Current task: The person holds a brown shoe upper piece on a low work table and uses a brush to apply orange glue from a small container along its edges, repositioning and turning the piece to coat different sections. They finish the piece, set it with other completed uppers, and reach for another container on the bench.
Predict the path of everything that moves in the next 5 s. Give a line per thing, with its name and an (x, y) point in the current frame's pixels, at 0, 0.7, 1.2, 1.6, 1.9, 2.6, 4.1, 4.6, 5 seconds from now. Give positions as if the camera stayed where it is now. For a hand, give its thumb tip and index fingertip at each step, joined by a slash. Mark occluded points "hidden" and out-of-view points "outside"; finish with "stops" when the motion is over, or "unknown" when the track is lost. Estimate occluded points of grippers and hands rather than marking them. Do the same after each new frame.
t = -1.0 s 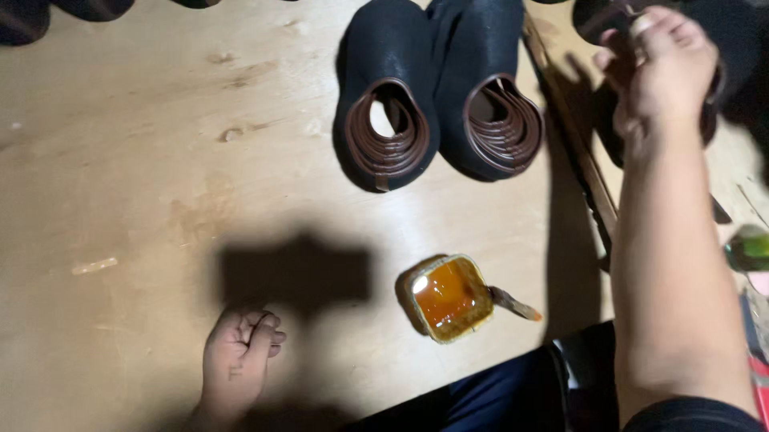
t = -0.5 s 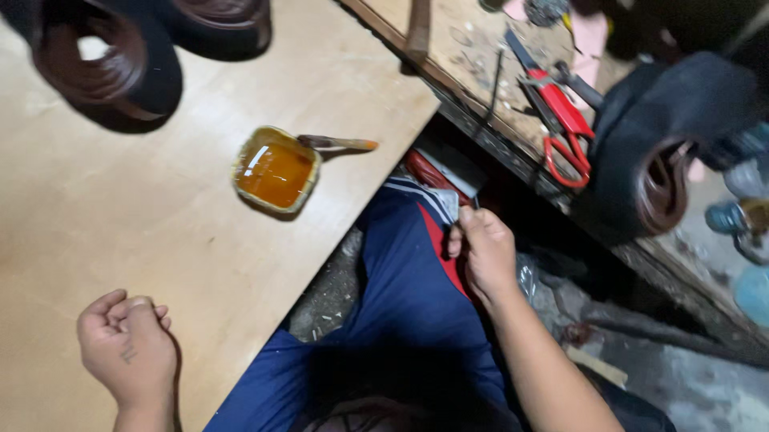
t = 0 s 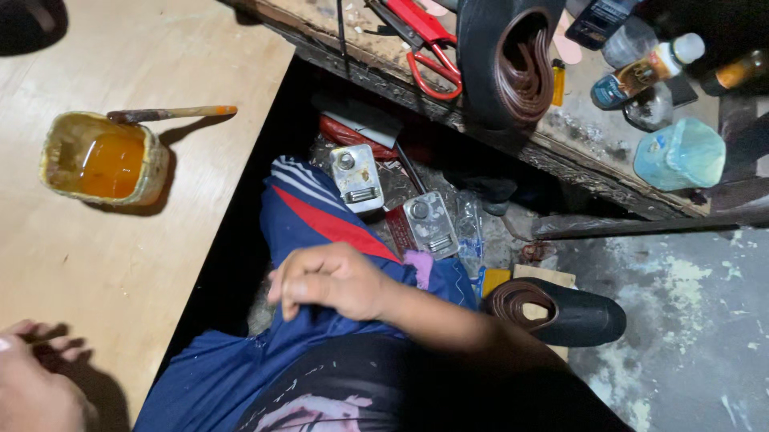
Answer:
stack of black shoe uppers with brown trim: (511, 58) (511, 58) (511, 58) (511, 58) (556, 30) (353, 195) outside stops
left hand: (18, 335)/(39, 319) (232, 281)/(250, 284) (260, 275)/(273, 274) (267, 274)/(281, 273) (261, 275)/(277, 273) (346, 241)/(317, 209) (308, 253)/(323, 240) (294, 254)/(295, 248) (266, 278)/(287, 286)
right hand: (295, 286)/(295, 301) (375, 260)/(379, 255) (464, 197)/(490, 180) (478, 136)/(532, 69) (527, 92)/(565, 65) (375, 325)/(377, 267) (373, 203)/(378, 230) (348, 268)/(365, 294) (303, 374)/(339, 331)

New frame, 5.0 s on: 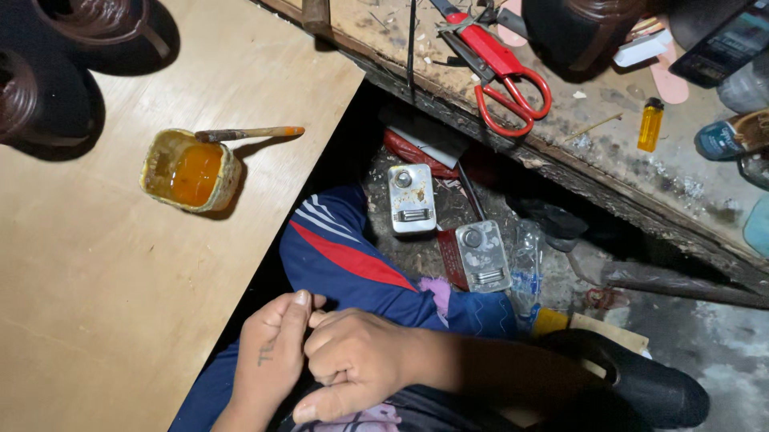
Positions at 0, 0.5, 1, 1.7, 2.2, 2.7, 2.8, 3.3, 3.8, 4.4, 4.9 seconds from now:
light blue plastic container: (758, 226) (758, 226) (758, 226) (758, 226) outside (713, 193) (658, 182) (712, 199) (630, 104) (628, 146) outside
left hand: (301, 300)/(320, 308) (325, 329)/(320, 318) (309, 282)/(327, 292) (303, 266)/(312, 281) (123, 219)/(152, 230) (167, 226)/(191, 239) (170, 228)/(194, 241) (171, 237)/(190, 246) (178, 276)/(185, 271) (180, 281)/(186, 274) (178, 282)/(182, 274)
right hand: (312, 416)/(355, 377) (342, 379)/(379, 370) (332, 406)/(378, 366) (380, 340)/(391, 333) outside (658, 218)/(761, 215) (601, 210)/(710, 194) (665, 221)/(768, 219) (602, 123)/(689, 116) (643, 180)/(700, 167) (750, 227)/outside

